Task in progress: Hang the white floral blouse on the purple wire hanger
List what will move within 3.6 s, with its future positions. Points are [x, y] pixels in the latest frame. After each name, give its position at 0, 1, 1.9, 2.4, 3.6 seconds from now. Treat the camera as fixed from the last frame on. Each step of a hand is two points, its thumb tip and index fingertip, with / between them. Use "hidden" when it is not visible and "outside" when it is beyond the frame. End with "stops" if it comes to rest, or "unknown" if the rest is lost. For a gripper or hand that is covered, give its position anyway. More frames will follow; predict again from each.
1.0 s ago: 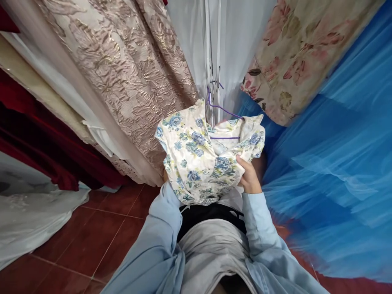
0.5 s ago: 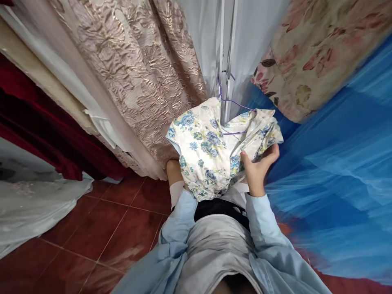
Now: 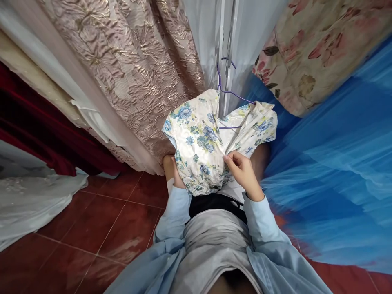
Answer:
white floral blouse: [213, 145] [221, 140] [222, 143] [217, 135] [193, 150]
purple wire hanger: [228, 108] [228, 108] [228, 108] [219, 105] [217, 106]
left hand: [167, 155]/[182, 148] [219, 164]/[218, 168] [224, 90]/[220, 95] [174, 87]/[174, 101] [161, 125]/[168, 118]
right hand: [224, 157]/[230, 166] [220, 123]/[226, 130] [221, 113]/[221, 121] [209, 133]/[208, 133] [202, 132]/[200, 125]

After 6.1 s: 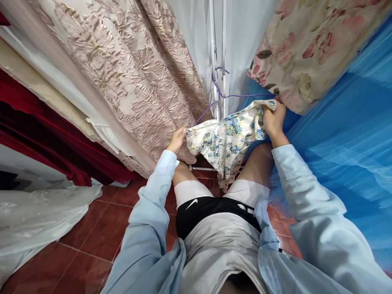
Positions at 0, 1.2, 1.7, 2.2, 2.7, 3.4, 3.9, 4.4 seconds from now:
white floral blouse: [229, 140] [236, 135] [234, 144] [228, 145] [225, 127] [216, 139] [185, 163] [221, 145]
purple wire hanger: [220, 103] [223, 101] [220, 105] [218, 104] [210, 88] [193, 92] [190, 88] [241, 95]
left hand: [188, 128]/[188, 133] [213, 110]/[211, 107] [205, 102]/[207, 103] [202, 106]/[205, 105] [194, 101]/[192, 104] [195, 90]/[195, 97] [206, 75]/[202, 79] unknown
right hand: [265, 105]/[264, 111] [278, 91]/[276, 93] unknown

